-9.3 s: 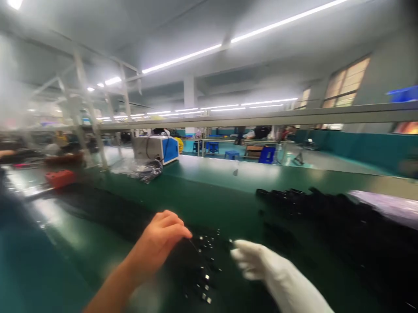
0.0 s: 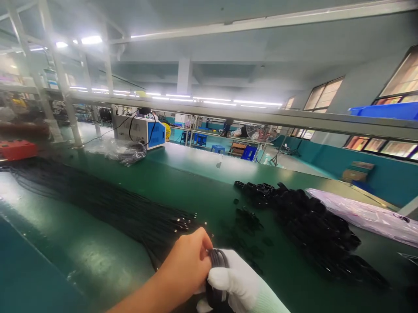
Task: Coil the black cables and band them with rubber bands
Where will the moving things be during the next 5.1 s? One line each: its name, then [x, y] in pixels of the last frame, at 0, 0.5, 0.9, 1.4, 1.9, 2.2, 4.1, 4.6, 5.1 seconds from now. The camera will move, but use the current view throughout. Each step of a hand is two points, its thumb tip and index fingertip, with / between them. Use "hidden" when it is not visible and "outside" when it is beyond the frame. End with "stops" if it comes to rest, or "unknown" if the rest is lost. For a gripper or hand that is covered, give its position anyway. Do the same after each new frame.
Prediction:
black cable: [217, 276] [215, 271] [219, 267] [219, 281] [266, 247] [265, 247] [222, 270] [227, 267] [234, 263]
black rubber band: hidden hidden hidden hidden hidden [230, 264] [226, 288] [238, 271] hidden
left hand: [208, 257]/[211, 254] [210, 257]/[214, 254] [208, 289]/[210, 285] [204, 264]/[213, 263] [204, 244]/[207, 248] [221, 261]/[228, 268] [213, 294]/[217, 270] [223, 258]/[219, 260] [222, 250]/[235, 253]
right hand: [213, 277]/[197, 269] [206, 273]/[198, 276] [214, 253]/[210, 258] [211, 283]/[202, 280] [259, 235]/[248, 231] [258, 233]/[250, 230] [214, 285]/[208, 245] unknown

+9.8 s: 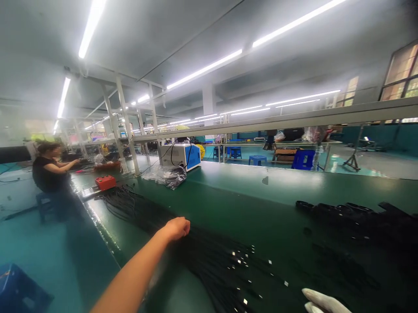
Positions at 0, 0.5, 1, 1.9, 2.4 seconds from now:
black cable: [191, 233] [219, 258] outside outside outside
left hand: [190, 231]/[190, 226] [198, 214]/[200, 213] [294, 298]/outside [260, 299]/[269, 308] outside

